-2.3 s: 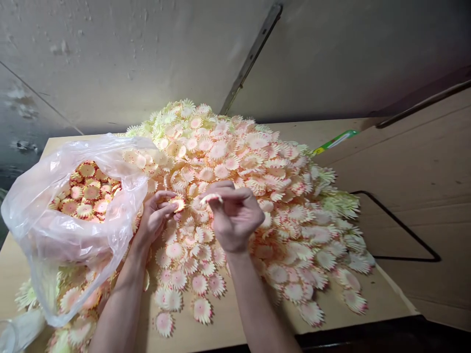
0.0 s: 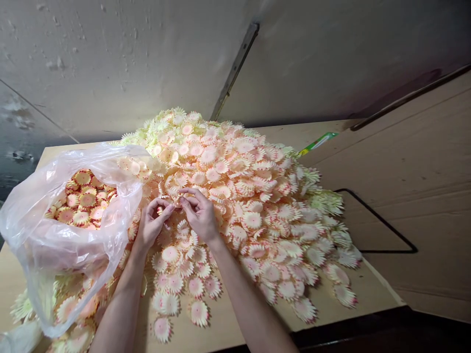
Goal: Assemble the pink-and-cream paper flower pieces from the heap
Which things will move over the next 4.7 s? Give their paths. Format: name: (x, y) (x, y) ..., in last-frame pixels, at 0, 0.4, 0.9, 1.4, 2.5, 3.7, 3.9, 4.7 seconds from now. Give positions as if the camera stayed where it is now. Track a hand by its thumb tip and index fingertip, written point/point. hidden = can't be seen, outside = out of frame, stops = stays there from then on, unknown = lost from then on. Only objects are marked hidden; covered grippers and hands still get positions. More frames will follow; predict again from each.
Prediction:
left hand: (174, 206)/(171, 211) (174, 208)/(172, 212) (168, 203)/(165, 207) (165, 201)/(163, 206) (171, 206)/(164, 196) (175, 211)/(173, 199) (174, 210)/(172, 199) (168, 206)/(165, 201)
right hand: (180, 199)/(177, 194) (191, 191)/(191, 193) (192, 190)/(195, 190) (182, 197)/(187, 194) (174, 206)/(179, 194) (176, 203)/(176, 197) (178, 201)/(176, 195) (209, 188)/(206, 185)

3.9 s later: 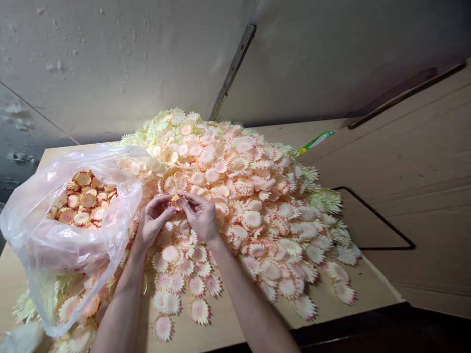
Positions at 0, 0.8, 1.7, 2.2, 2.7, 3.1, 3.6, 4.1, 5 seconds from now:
right hand: (178, 201)/(176, 195) (208, 187)/(205, 185) (177, 203)/(176, 196) (177, 202)/(177, 198) (177, 204)/(175, 197) (177, 202)/(175, 195) (177, 203)/(182, 197) (176, 204)/(181, 198) (174, 206)/(175, 198)

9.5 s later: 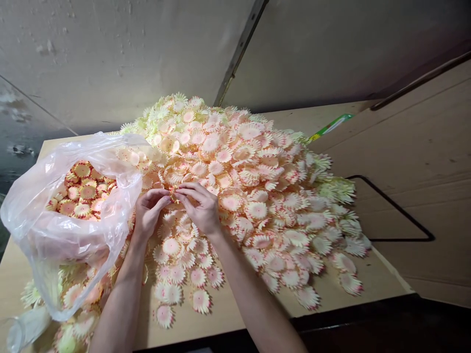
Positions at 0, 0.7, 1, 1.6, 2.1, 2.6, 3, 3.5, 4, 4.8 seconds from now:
left hand: (169, 198)/(166, 194) (170, 198)/(166, 194) (170, 197)/(167, 192) (171, 197)/(167, 191) (168, 195)/(169, 193) (174, 197)/(172, 198) (172, 195)/(174, 199) (180, 202)/(177, 194) (182, 205)/(174, 197) (173, 198)/(170, 199)
right hand: (179, 194)/(173, 193) (181, 193)/(176, 193) (175, 197)/(174, 194) (181, 190)/(177, 195) (179, 192)/(175, 196) (176, 198)/(173, 183) (171, 201)/(172, 192) (176, 197)/(179, 197) (177, 195)/(178, 189) (176, 197)/(178, 183)

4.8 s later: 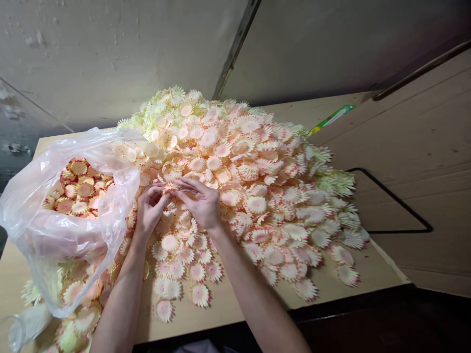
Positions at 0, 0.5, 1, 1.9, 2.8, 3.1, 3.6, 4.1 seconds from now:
left hand: (170, 194)/(168, 195) (170, 193)/(170, 193) (167, 191)/(165, 195) (166, 189)/(167, 190) (160, 187)/(160, 188) (166, 191)/(162, 189) (161, 187)/(160, 191) (163, 188)/(161, 189)
right hand: (174, 193)/(176, 179) (174, 192)/(173, 190) (172, 193)/(171, 190) (174, 192)/(170, 192) (192, 180)/(193, 171) (172, 193)/(172, 190) (172, 197)/(166, 200) (178, 188)/(181, 176)

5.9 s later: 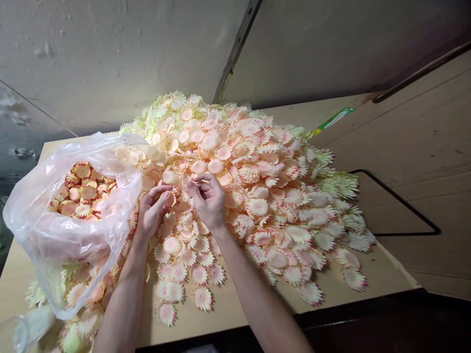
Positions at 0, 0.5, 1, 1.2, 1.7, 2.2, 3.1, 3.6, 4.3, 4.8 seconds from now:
left hand: (170, 194)/(170, 191) (176, 199)/(174, 201) unknown
right hand: (188, 184)/(194, 185) (174, 199)/(181, 193) (171, 203)/(180, 190) (172, 199)/(173, 191) (175, 196)/(176, 195) (175, 196)/(179, 190) (203, 179)/(209, 170) (176, 195)/(179, 193) (181, 192)/(176, 185) (183, 190)/(180, 184)

